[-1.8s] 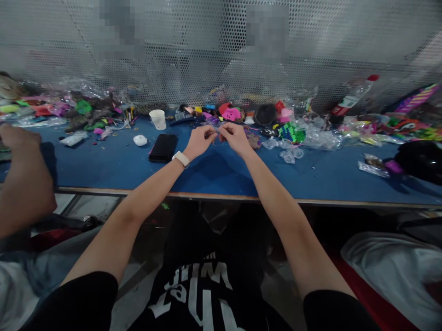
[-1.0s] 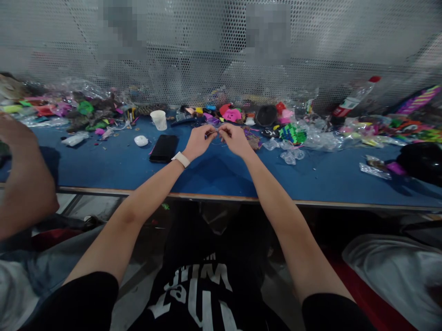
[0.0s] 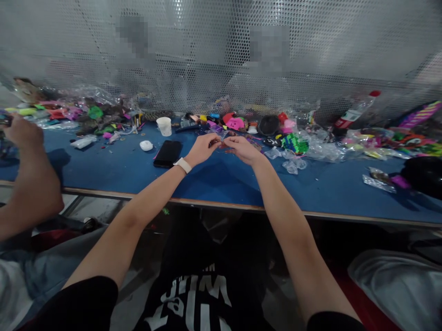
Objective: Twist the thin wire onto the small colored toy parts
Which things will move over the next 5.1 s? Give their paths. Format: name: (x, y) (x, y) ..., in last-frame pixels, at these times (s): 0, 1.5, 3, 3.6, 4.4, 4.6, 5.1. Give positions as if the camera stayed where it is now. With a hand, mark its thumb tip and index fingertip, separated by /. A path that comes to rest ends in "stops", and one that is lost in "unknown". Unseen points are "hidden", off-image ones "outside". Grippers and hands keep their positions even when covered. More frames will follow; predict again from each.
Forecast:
left hand: (220, 144)/(219, 146) (219, 131)/(212, 136) (220, 129)/(207, 138) (223, 141)/(218, 136) (220, 140)/(224, 141) stops
right hand: (217, 140)/(223, 146) (213, 144)/(217, 137) (217, 139)/(221, 139) (218, 143)/(221, 140) (216, 139)/(226, 131) stops

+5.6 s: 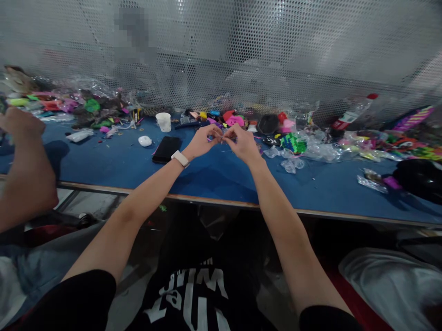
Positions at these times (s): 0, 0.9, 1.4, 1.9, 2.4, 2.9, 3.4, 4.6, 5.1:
right hand: (217, 139)/(219, 129) (214, 139)/(223, 129) (214, 136)/(224, 126) (217, 138)/(227, 139) (218, 136)/(229, 135) (218, 136)/(233, 137) (218, 139)/(233, 140) (216, 136)/(229, 123) (217, 142)/(229, 129)

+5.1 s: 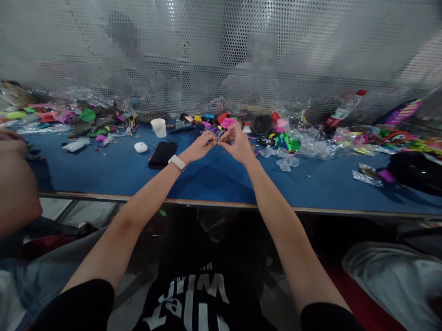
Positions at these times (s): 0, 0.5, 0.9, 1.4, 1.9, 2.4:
thin wire with small colored toy parts: (218, 141) (218, 142) (218, 141) (216, 142) (210, 148) (216, 142)
right hand: (212, 145)/(223, 132) (213, 143)/(223, 133) (213, 140)/(223, 133) (210, 144)/(218, 135) (207, 146)/(212, 136) (205, 139)/(215, 129)

